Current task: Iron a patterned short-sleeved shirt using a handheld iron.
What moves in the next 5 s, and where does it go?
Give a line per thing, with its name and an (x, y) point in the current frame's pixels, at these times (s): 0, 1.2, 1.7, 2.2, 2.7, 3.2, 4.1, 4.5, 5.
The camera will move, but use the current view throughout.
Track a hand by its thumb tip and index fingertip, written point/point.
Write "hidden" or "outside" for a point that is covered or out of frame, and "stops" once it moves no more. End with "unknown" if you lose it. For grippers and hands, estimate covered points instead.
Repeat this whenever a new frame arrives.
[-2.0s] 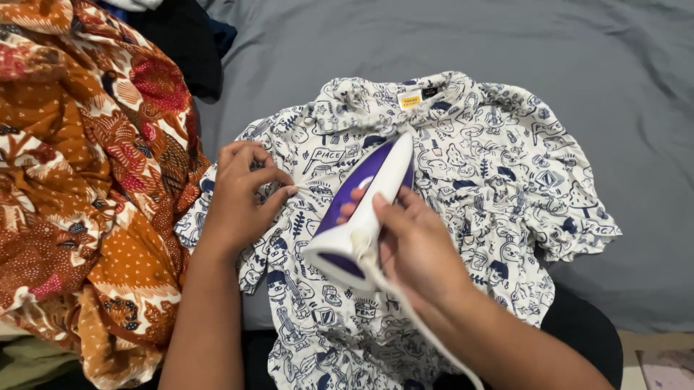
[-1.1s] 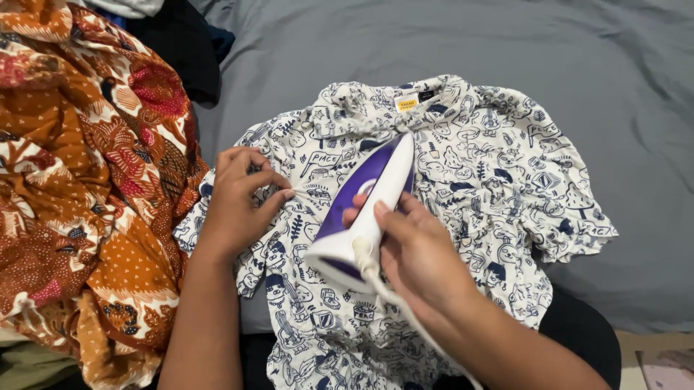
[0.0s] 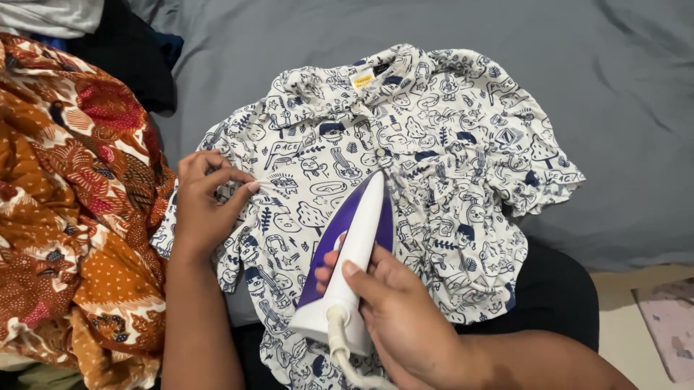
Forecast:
purple and white iron: (349, 258) (342, 248) (341, 262) (337, 271) (341, 251) (338, 241) (348, 240) (350, 247) (349, 246)
right hand: (346, 267)/(331, 256) (338, 244)/(329, 238) (336, 268)/(326, 254) (331, 275)/(322, 264) (344, 243)/(332, 236) (346, 214)/(334, 215) (343, 229)/(338, 229) stops

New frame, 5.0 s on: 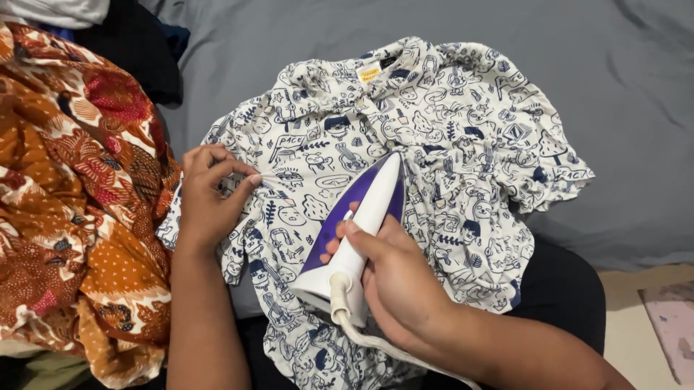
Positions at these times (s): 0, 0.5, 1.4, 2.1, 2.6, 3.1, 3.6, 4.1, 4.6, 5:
purple and white iron: (355, 236) (348, 238) (331, 227) (449, 154) outside (636, 118) (500, 112) (490, 165) (477, 160) (462, 163)
white shirt with navy doodle print: (385, 195) (379, 202) (378, 207) (365, 213) (377, 227) (377, 227) (374, 225) (377, 230) (373, 221) (372, 220)
left hand: (260, 182)/(251, 173) (259, 184)/(250, 174) (260, 185)/(250, 177) (233, 166)/(226, 169) (362, 221)/(346, 208) (434, 263)/(417, 260) (449, 311)/(424, 306) (448, 343)/(437, 352) (438, 347)/(428, 362) (440, 350)/(428, 365)
right hand: (351, 221)/(346, 221) (348, 225)/(342, 221) (322, 222)/(320, 220) (534, 137)/(464, 136) outside (689, 82)/(650, 94) (506, 111)/(516, 120) (483, 171)/(502, 141) (471, 171)/(485, 131) (452, 171)/(474, 138)

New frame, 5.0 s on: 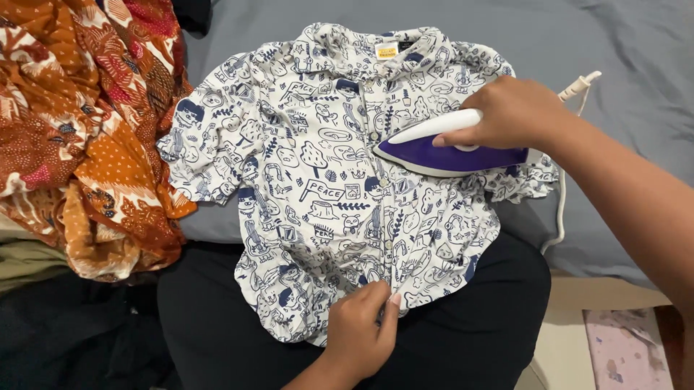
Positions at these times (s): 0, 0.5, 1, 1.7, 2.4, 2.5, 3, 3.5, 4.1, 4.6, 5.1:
purple and white iron: (453, 145) (445, 154) (438, 150) (448, 151) (453, 143) (448, 138) (427, 136) (482, 123) (490, 101) (474, 154) (459, 108)
left hand: (395, 297)/(382, 307) (397, 301)/(385, 309) (395, 301)/(382, 313) (353, 226)/(339, 239) (374, 55)/(368, 54) (373, 52)/(366, 51) (373, 57)/(364, 53) (365, 52)/(355, 52) (369, 225)/(353, 208) (415, 272)/(407, 277) (419, 291)/(403, 300)
right hand: (443, 148)/(469, 127) (437, 160)/(456, 135) (432, 160)/(456, 134) (442, 162)/(457, 137) (453, 153)/(472, 124) (445, 144)/(469, 124) (420, 145)/(442, 118) (460, 123)/(487, 103) (470, 76)/(509, 83) (468, 157)/(487, 135) (439, 96)/(476, 71)

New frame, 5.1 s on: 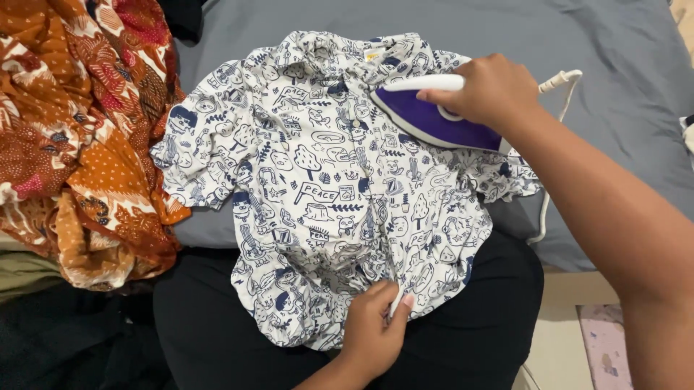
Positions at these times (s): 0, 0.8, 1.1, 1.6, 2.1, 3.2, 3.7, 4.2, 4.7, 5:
purple and white iron: (442, 113) (454, 149) (442, 118) (430, 129) (419, 111) (414, 125) (415, 117) (418, 136) (417, 109) (432, 133)
left hand: (409, 297)/(394, 307) (407, 308)/(384, 319) (407, 313)/(394, 320) (383, 323)/(374, 321) (392, 335)/(383, 327) (384, 322)/(382, 318) (387, 320)/(385, 315) stops
right hand: (422, 102)/(458, 76) (441, 142)/(461, 119) (418, 94)/(464, 93) (406, 89)/(447, 90) (397, 71)/(445, 106) (402, 75)/(421, 116) (426, 107)/(417, 85) (427, 118)/(417, 92) (416, 68)/(426, 67) (427, 89)/(448, 101)

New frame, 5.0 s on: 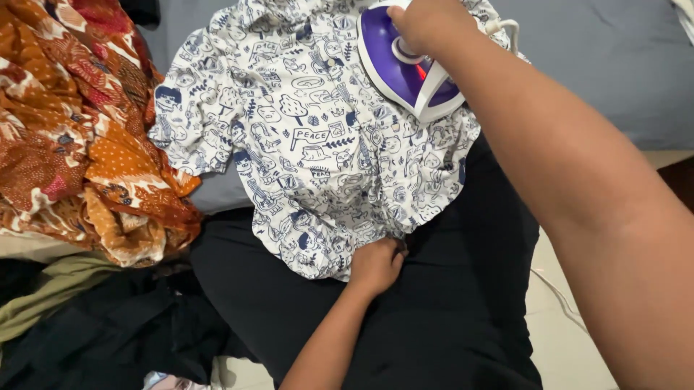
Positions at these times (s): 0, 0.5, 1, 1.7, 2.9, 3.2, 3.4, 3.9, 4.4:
purple and white iron: (408, 61) (400, 44) (433, 39) outside outside stops
white shirt with navy doodle print: (343, 121) (341, 129) (345, 126) (347, 126) (336, 124) (344, 123) (334, 125) (316, 122) (322, 115)
left hand: (404, 256)/(402, 251) (404, 263)/(402, 258) (404, 260)/(402, 255) (403, 260)/(399, 257) (292, 204)/(228, 200) (255, 224)/(257, 221) (147, 232)/(143, 217) (138, 206)/(100, 192) outside
right hand: (390, 12)/(416, 21) outside/(416, 10) outside outside (507, 53)/(518, 47) (507, 56)/(523, 49) (531, 38)/(534, 36) (547, 24)/(556, 29) (573, 21)/(582, 19)

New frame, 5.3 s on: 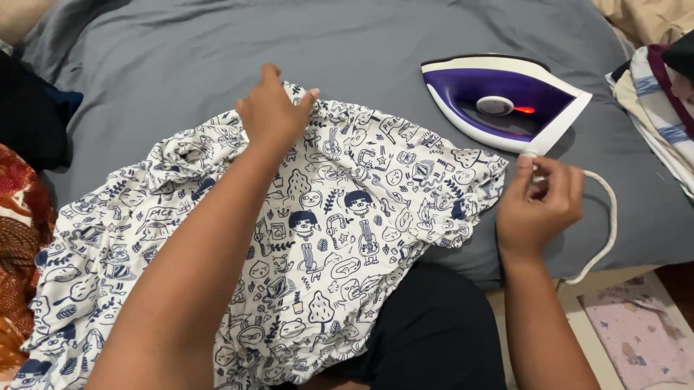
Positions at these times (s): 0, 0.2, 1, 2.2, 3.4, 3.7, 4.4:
left hand: (315, 95)/(280, 79) (345, 117)/(333, 86) (351, 85)/(348, 86) (458, 234)/(453, 227) (477, 267)/(474, 256) (471, 264)/(471, 257) (457, 300)/(457, 243)
right hand: (522, 158)/(529, 166) (484, 164)/(500, 176) (499, 145)/(508, 157) (509, 133)/(519, 148) (508, 139)/(516, 152) (494, 149)/(507, 157) (513, 150)/(524, 153)

